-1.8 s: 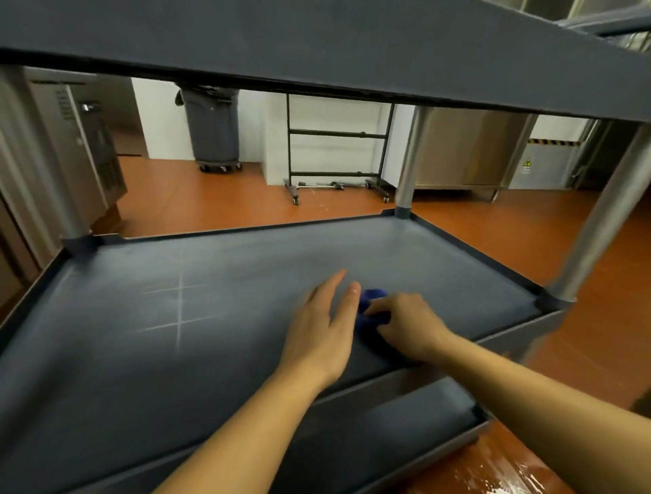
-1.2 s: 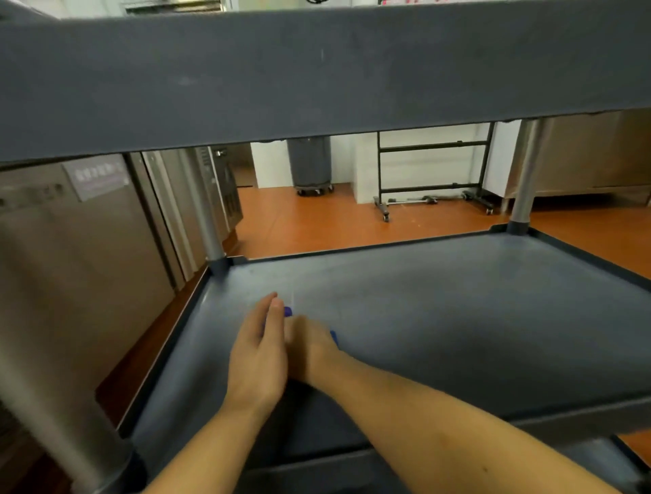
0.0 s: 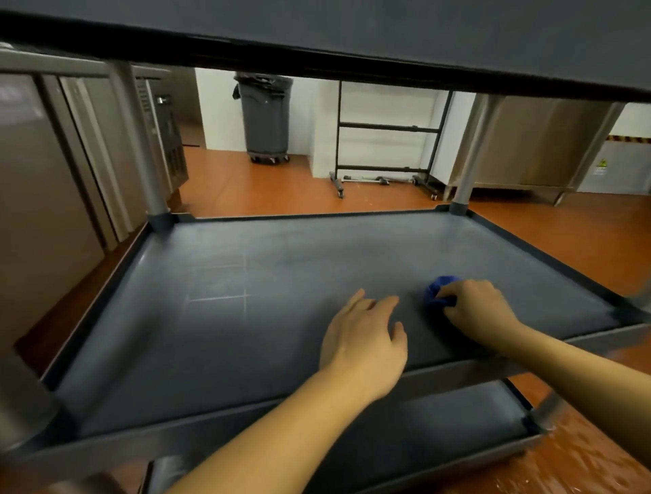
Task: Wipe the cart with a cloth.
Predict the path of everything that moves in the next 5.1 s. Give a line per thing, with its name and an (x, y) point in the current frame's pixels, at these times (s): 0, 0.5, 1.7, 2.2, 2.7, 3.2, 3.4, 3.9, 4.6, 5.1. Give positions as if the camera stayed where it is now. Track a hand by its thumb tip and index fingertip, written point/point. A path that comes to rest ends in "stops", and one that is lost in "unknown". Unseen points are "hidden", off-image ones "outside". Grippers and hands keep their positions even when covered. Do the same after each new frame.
blue cloth: (440, 291) (358, 293) (393, 265) (358, 358) (293, 382) (267, 406) (272, 411) (243, 427) (403, 376) (449, 362)
left hand: (399, 313)/(393, 283) (301, 359)/(321, 326) (313, 264)/(317, 256) (317, 377)/(321, 361) (265, 421)/(260, 402) (237, 428)/(233, 406) (225, 434)/(227, 411) (214, 437)/(220, 418) (308, 421)/(305, 401) (320, 405)/(320, 387)
right hand: (452, 306)/(436, 301) (361, 305)/(354, 306) (403, 279)/(394, 272) (375, 385)/(358, 369) (294, 385)/(290, 382) (258, 426)/(252, 429) (253, 437)/(244, 438) (220, 456)/(219, 459) (415, 382)/(407, 374) (457, 368)/(450, 357)

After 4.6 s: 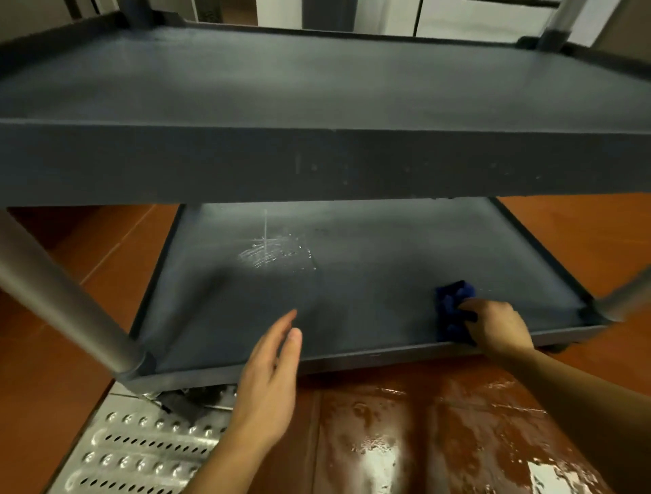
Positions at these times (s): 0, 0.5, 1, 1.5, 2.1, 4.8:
blue cloth: (455, 309) (529, 304) (339, 300) (207, 328) (341, 291) (313, 280)
left hand: (296, 333)/(302, 307) (317, 314)/(327, 291) (212, 321)/(233, 301) (114, 351)/(133, 325) (314, 318)/(324, 304) (337, 301)/(334, 288)
right hand: (472, 320)/(461, 307) (541, 314)/(533, 299) (330, 318)/(322, 318) (180, 355)/(177, 353) (357, 300)/(349, 303) (327, 304)/(319, 299)

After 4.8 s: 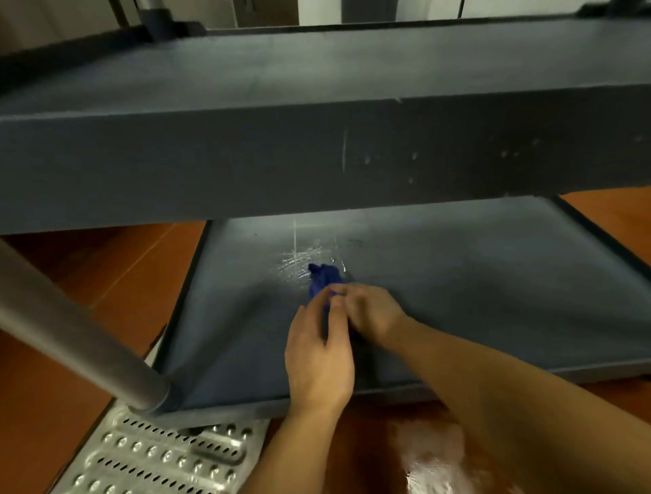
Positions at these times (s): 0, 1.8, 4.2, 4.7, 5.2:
blue cloth: (324, 278) hidden hidden (426, 259) (432, 264)
left hand: (334, 295)/(336, 283) (154, 289)/(182, 275) (122, 293)/(151, 272) (320, 243)/(322, 237) (374, 268)/(374, 260)
right hand: (337, 303)/(331, 299) (220, 322)/(222, 322) unknown

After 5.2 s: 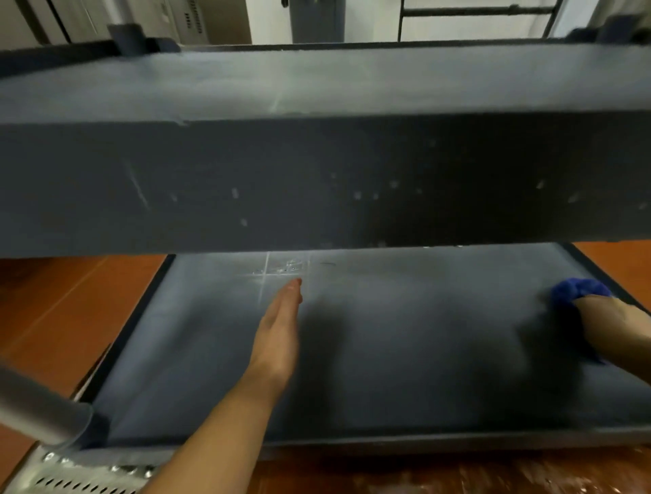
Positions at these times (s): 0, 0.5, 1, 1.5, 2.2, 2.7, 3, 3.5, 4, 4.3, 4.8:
blue cloth: (370, 272) (375, 277) (214, 270) (354, 258) (488, 288) (325, 294) (207, 348) (267, 319) (268, 338) (263, 337) (174, 299)
left hand: (295, 281)/(302, 272) (173, 301)/(195, 289) (79, 331)/(105, 316) (162, 310)/(186, 295) (267, 282)/(282, 271) (180, 297)/(207, 284) (162, 301)/(193, 296) (119, 295)/(148, 282) (125, 299)/(152, 284) (119, 308)/(144, 292) (98, 318)/(127, 301)

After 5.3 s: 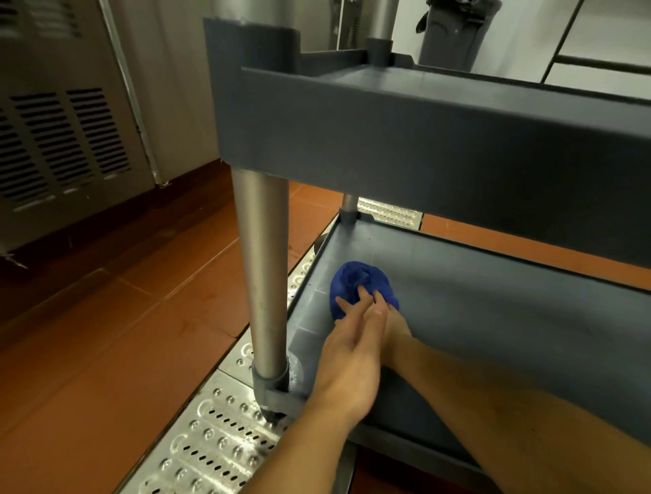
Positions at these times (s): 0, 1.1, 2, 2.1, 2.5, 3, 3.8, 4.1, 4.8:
blue cloth: (360, 286) (411, 298) (451, 343) (432, 340) (419, 338) (405, 337) outside outside outside
left hand: (377, 303)/(376, 284) (409, 290)/(410, 282) (412, 320)/(394, 300) (400, 320)/(385, 299) (372, 328)/(357, 301) (435, 337)/(415, 314) (632, 389)/(593, 355) outside/(602, 360) (630, 370)/(591, 341)
right hand: (341, 333)/(337, 294) (407, 326)/(402, 311) (428, 357)/(409, 342) (401, 351)/(390, 354) unknown

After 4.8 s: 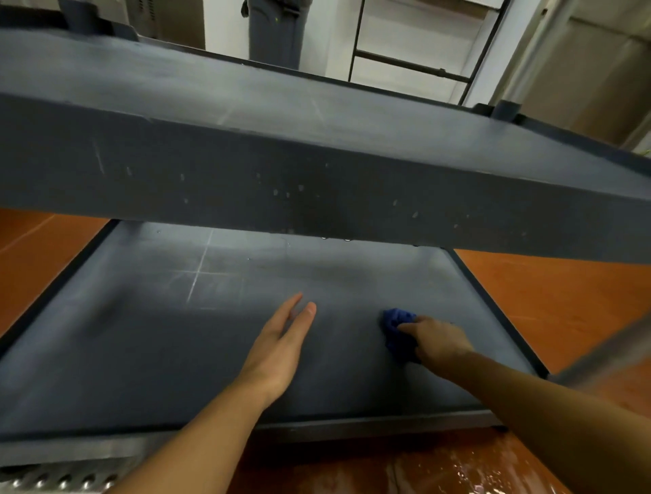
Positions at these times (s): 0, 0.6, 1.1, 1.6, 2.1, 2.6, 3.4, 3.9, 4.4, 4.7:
blue cloth: (400, 332) (486, 349) (290, 315) (228, 322) (220, 327) (246, 313) (241, 322) (230, 360) (217, 362) (327, 328)
left hand: (309, 301)/(302, 284) (322, 307)/(316, 288) (251, 293)/(249, 275) (172, 293)/(178, 273) (144, 279)/(161, 270) (232, 283)/(228, 291) (226, 271)/(225, 282) (186, 286)/(188, 271) (191, 284)/(194, 280) (195, 281)/(200, 285)
right hand: (412, 344)/(395, 323) (502, 361)/(496, 352) (291, 332)/(286, 322) (196, 354)/(200, 354) (228, 279)/(238, 296) (248, 247)/(243, 252) (264, 259)/(265, 264) (232, 370)/(240, 344) (213, 366)/(212, 355) (342, 343)/(337, 326)

